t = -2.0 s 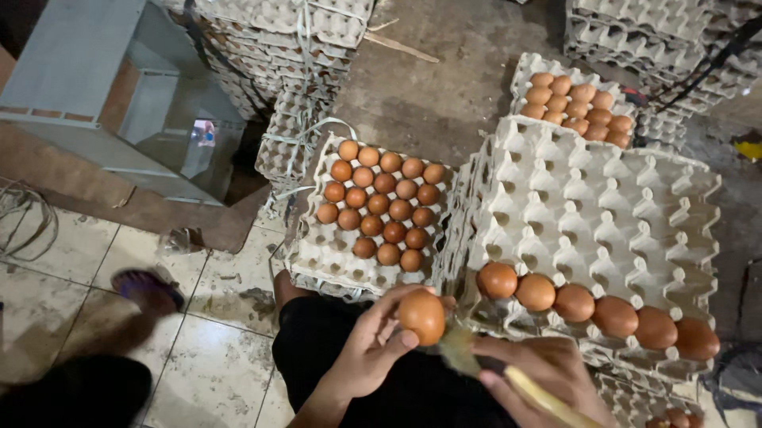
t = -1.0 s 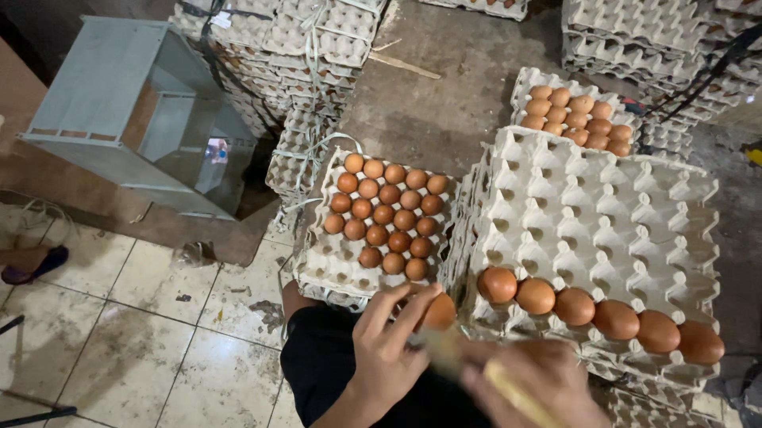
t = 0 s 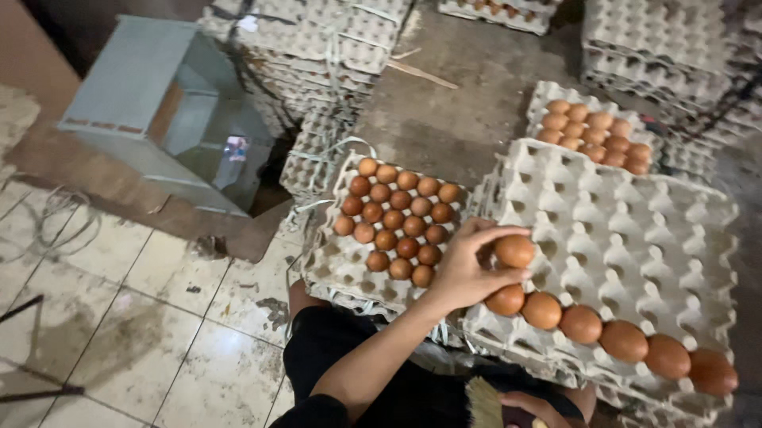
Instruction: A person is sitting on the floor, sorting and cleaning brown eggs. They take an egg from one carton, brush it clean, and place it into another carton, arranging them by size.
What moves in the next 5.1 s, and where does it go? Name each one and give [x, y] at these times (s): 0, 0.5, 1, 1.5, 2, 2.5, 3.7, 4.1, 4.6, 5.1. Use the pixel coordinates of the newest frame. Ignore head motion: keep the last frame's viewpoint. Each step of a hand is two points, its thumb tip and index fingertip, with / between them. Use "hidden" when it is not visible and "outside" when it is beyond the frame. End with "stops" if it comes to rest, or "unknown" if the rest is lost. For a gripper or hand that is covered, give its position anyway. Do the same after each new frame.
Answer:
yellow-handled brush: [506, 414] [503, 409] [504, 407] [491, 400] [488, 379] [489, 369] [541, 373] [560, 354] [564, 383] [581, 394]
brown egg: [377, 260] [377, 260] [377, 260] [373, 262] [366, 284] [394, 327] [426, 304] [447, 298] [447, 307] [453, 314]
left hand: [527, 282]/[525, 239] [527, 282]/[524, 250] [448, 242]/[445, 222] [384, 272]/[369, 261] [360, 281]/[379, 271] [388, 316]/[423, 317] [437, 323]/[424, 290] [459, 321]/[456, 287] [457, 342]/[455, 289] [460, 349]/[464, 299]
right hand: outside/[497, 397] [501, 422]/[496, 394] [491, 410]/[486, 382] [475, 404]/[469, 378] [461, 385]/[459, 346] [453, 373]/[452, 349] [492, 358]/[477, 330] [515, 325]/[512, 303] [516, 375]/[498, 337] [536, 381]/[547, 333]

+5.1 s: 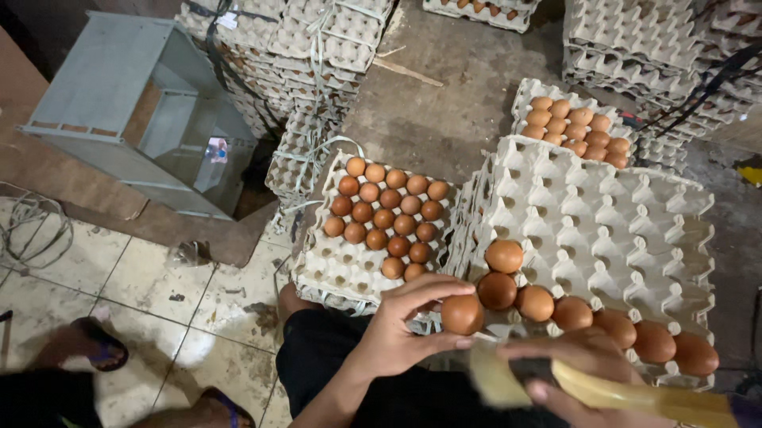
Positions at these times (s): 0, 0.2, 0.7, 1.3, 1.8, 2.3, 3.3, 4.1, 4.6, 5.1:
yellow-handled brush: [583, 386] [582, 369] [544, 407] [526, 411] [528, 410] [507, 400] [529, 400] [523, 396] [526, 381] [559, 382]
brown egg: [462, 313] [462, 311] [493, 282] [547, 260] [542, 265] stops
brown egg: [393, 267] [393, 267] [393, 267] [393, 267] [393, 267] [396, 266] [404, 305] [424, 320] [406, 331] [395, 337]
left hand: [470, 348]/[472, 297] [475, 344]/[469, 292] [511, 311]/[503, 266] [551, 289]/[564, 260] [547, 287]/[559, 265] [430, 261]/[421, 237] [385, 299]/[413, 291] [400, 317]/[435, 306] [385, 321]/[428, 311] [410, 349]/[423, 316]
right hand: [539, 375]/[549, 327] [534, 359]/[525, 327] [496, 401]/[479, 373] [491, 397]/[480, 375] [490, 399]/[478, 376] [476, 394]/[469, 370] [482, 393]/[473, 355] [481, 379]/[471, 352] [479, 362]/[477, 330] [498, 369]/[477, 340]

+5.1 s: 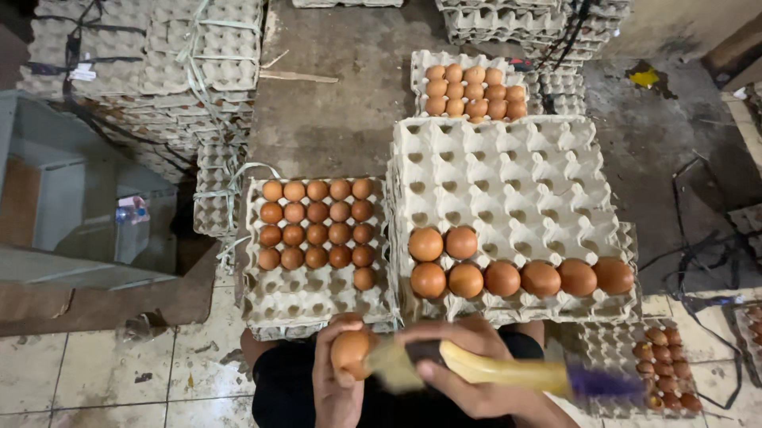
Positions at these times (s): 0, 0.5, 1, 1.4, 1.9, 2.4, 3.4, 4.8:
yellow-handled brush: [482, 369] [453, 369] [492, 360] [475, 362] [457, 364] [452, 382] hidden [467, 398]
brown egg: [354, 353] [377, 352] [371, 352] [374, 344] [355, 340] [364, 337] [368, 357] [504, 240]
left hand: [347, 379]/[359, 335] [392, 358]/[378, 339] [375, 373]/[380, 337] [353, 355]/[396, 317] [370, 365]/[355, 326] [354, 354]/[371, 323] [361, 397]/[368, 333] [499, 253]/[514, 241]
right hand: [423, 379]/[400, 353] [421, 367]/[412, 336] [449, 369]/[436, 337] [433, 365]/[423, 335] [416, 363]/[404, 336] [421, 405]/[402, 375] unknown

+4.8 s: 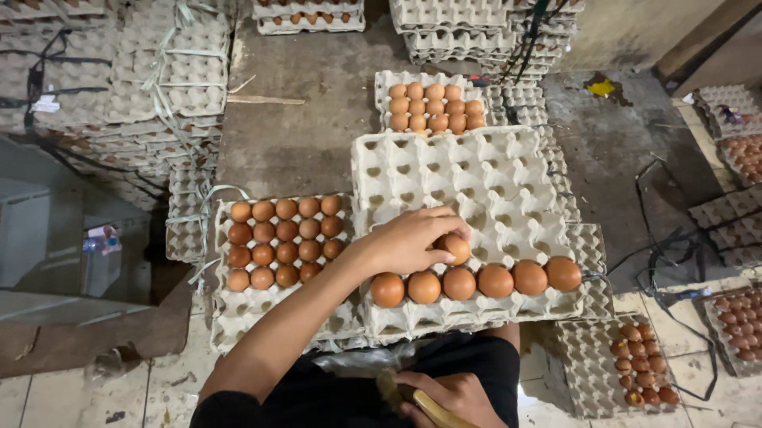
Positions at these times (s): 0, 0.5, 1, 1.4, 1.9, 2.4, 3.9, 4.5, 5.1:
yellow-handled brush: [429, 405] [419, 389] [407, 403] [414, 390] [440, 394] [426, 406] [440, 351] [448, 354] [426, 388]
brown egg: [319, 294] [319, 294] [326, 295] [325, 357] [320, 384] [322, 369] [326, 346] [337, 359] [329, 313]
left hand: [449, 260]/[463, 247] [332, 302]/[309, 285] [341, 315]/[322, 291] [332, 360]/[338, 339] [315, 384]/[347, 359] [312, 379]/[341, 349] [343, 371]/[333, 327] [353, 389]/[341, 340] [342, 342]/[325, 297]
right hand: [407, 406]/[398, 382] [397, 391]/[389, 367] [380, 409]/[368, 384] [379, 397]/[369, 371] [388, 405]/[372, 380] [385, 415]/[371, 384] [387, 352]/[374, 326] [397, 358]/[383, 332] [387, 397]/[374, 372]

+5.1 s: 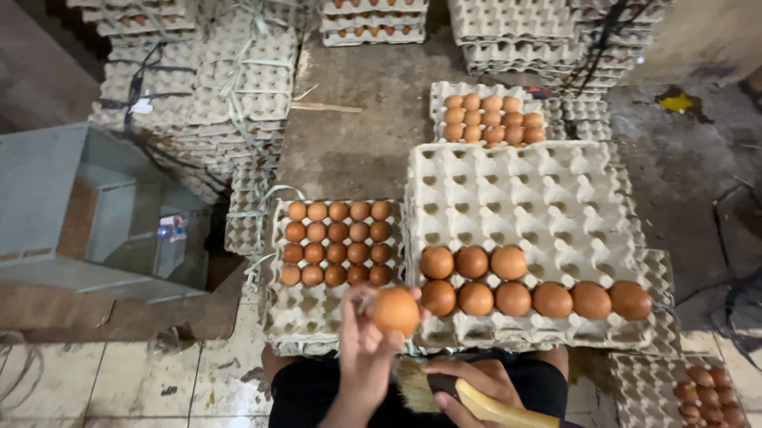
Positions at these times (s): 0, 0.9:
yellow-handled brush: [476, 399] [498, 422]
brown egg: [395, 311] [555, 250]
left hand: [400, 341]/[383, 298] [572, 281]/[559, 247]
right hand: [436, 403]/[423, 376] [447, 417]/[434, 392]

